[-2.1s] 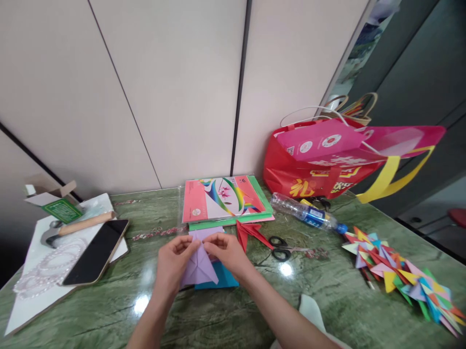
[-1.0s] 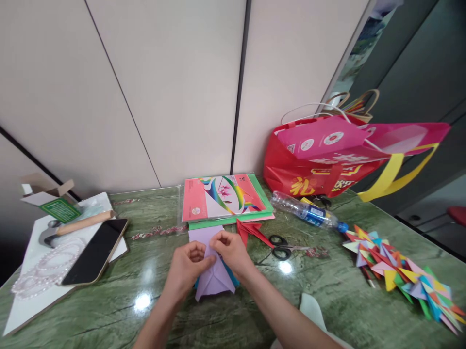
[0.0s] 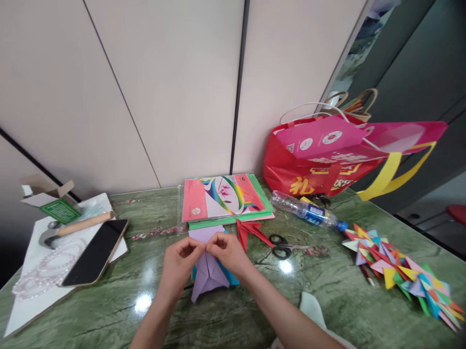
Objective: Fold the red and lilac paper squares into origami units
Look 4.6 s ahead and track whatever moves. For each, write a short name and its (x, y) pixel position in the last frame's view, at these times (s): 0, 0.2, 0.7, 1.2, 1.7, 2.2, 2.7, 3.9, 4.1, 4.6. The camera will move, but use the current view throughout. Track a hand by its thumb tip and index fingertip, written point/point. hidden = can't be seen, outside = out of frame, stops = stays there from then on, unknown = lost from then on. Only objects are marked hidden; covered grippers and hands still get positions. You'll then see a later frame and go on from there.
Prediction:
folded lilac paper: (208, 271) (204, 269) (174, 249) (201, 240) (203, 234) (206, 242) (204, 244) stops
left hand: (208, 245)/(207, 251) (199, 241)/(197, 242) (163, 229)/(160, 230) (188, 233)/(185, 229) (189, 232)/(189, 226) (203, 242)/(203, 237) (200, 243)/(200, 231) (200, 242)/(197, 230) (203, 242)/(202, 231) (203, 241)/(204, 235)
right hand: (208, 247)/(210, 251) (210, 251)/(211, 255) (207, 252)/(208, 255) (206, 243)/(207, 242) (215, 246)/(204, 235) (209, 239)/(208, 230) (209, 241)/(209, 232) (207, 241)/(208, 243) (208, 238)/(206, 244) (207, 242)/(204, 243)

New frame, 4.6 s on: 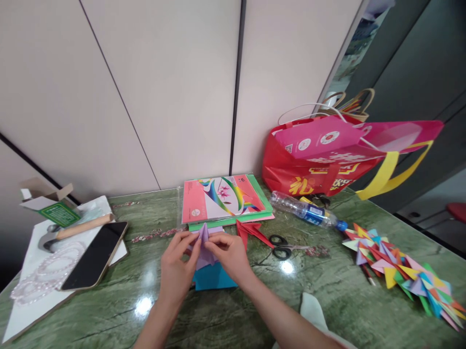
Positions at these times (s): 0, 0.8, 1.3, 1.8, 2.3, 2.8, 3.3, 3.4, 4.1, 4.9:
folded lilac paper: (205, 247) (202, 249) (204, 257) (203, 255) (203, 256) (205, 269) (201, 251) (201, 251) (201, 252) (203, 254)
left hand: (202, 243)/(204, 236) (202, 243)/(200, 241) (203, 245)/(199, 244) (203, 245)/(202, 245) (203, 245)/(203, 248) (204, 244)/(203, 251) (203, 244)/(203, 248) (200, 243)/(201, 248) (203, 246)/(200, 250) (205, 248)/(203, 254)
right hand: (206, 244)/(204, 245) (205, 245)/(208, 242) (203, 247)/(207, 244) (205, 247)/(203, 249) (205, 247)/(203, 250) (200, 252)/(208, 247) (207, 245)/(201, 243) (209, 244)/(198, 243) (209, 244)/(200, 244) (206, 247)/(202, 243)

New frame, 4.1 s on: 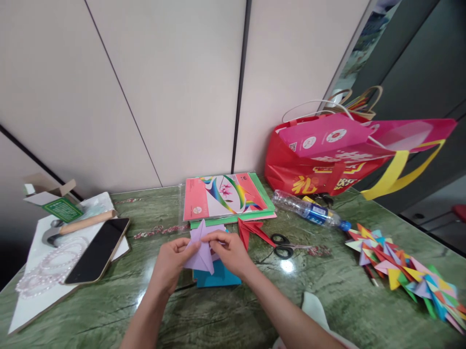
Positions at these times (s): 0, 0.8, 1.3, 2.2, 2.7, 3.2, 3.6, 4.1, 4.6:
folded lilac paper: (202, 249) (204, 251) (205, 253) (208, 259) (209, 260) (212, 261) (213, 259) (213, 260) (209, 250)
left hand: (204, 243)/(201, 247) (206, 246)/(204, 251) (207, 246)/(203, 252) (211, 250)/(205, 254) (213, 251)/(207, 253) (215, 250)/(211, 256) (214, 248)/(209, 260) (215, 248)/(209, 260) (210, 245)/(205, 257)
right hand: (210, 241)/(201, 241) (207, 244)/(203, 240) (208, 244)/(203, 241) (207, 245)/(204, 239) (208, 244)/(205, 239) (206, 244)/(211, 240) (208, 243)/(218, 234) (208, 243)/(217, 230) (209, 242)/(211, 238)

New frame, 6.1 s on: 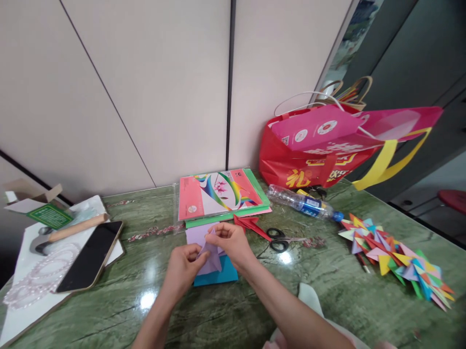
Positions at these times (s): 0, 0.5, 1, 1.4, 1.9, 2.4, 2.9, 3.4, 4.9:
folded lilac paper: (211, 257) (211, 260) (210, 254) (212, 255) (211, 259) (217, 265) (203, 252) (196, 251) (200, 240)
left hand: (213, 254)/(207, 263) (211, 253)/(205, 265) (210, 251)/(201, 264) (211, 252)/(206, 264) (214, 253)/(207, 264) (220, 260)/(210, 272) (206, 248)/(204, 252) (200, 248)/(197, 254) (206, 249)/(209, 245)
right hand: (205, 239)/(210, 234) (200, 252)/(204, 243) (201, 243)/(206, 242) (206, 235)/(208, 237) (210, 231)/(209, 236) (215, 227)/(214, 237) (205, 244)/(205, 239) (202, 251)/(200, 243) (204, 242)/(201, 239)

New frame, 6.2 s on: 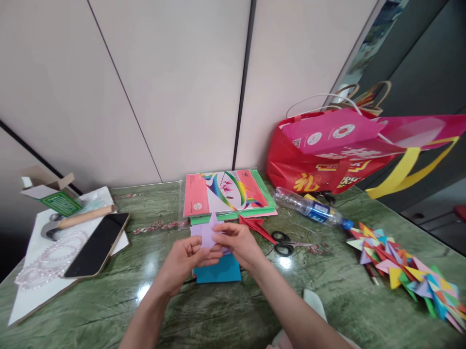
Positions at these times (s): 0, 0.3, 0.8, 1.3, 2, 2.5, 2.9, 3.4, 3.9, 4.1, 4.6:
folded lilac paper: (210, 236) (209, 236) (210, 235) (208, 234) (208, 236) (210, 236) (210, 238) (204, 247) (202, 248) (202, 248) (198, 247)
left hand: (218, 249)/(217, 244) (221, 261)/(221, 241) (219, 251)/(219, 242) (217, 249)/(221, 245) (216, 249)/(221, 243) (219, 256)/(225, 242) (209, 261)/(214, 233) (202, 235)/(202, 227) (200, 234)/(195, 224) (200, 234)/(194, 223) (197, 233)/(187, 221)
right hand: (213, 238)/(214, 230) (215, 236)/(216, 228) (216, 234)/(216, 227) (213, 237)/(215, 229) (216, 232)/(216, 229) (217, 228)/(214, 224) (213, 236)/(212, 226) (212, 248)/(203, 232) (209, 238)/(204, 232) (210, 234)/(207, 233) (212, 228)/(207, 231)

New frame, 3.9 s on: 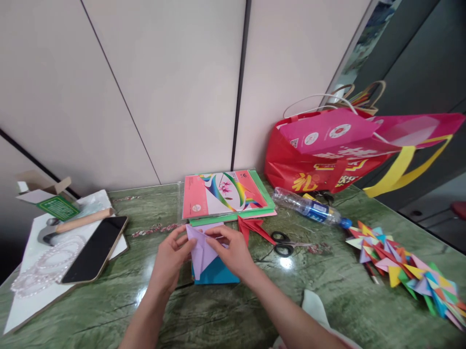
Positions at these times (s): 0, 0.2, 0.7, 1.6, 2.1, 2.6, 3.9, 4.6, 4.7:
left hand: (199, 236)/(195, 226) (199, 237)/(194, 226) (196, 235)/(186, 223) (202, 237)/(191, 228) (189, 229)/(188, 222) (200, 238)/(196, 226) (200, 240)/(201, 228) (203, 239)/(202, 231) (202, 240)/(204, 231)
right hand: (209, 240)/(203, 235) (209, 236)/(206, 236) (211, 230)/(206, 233) (202, 246)/(203, 239) (206, 241)/(207, 233) (207, 239)/(210, 235) (209, 238)/(210, 238) (206, 240)/(208, 246) (206, 240)/(208, 246)

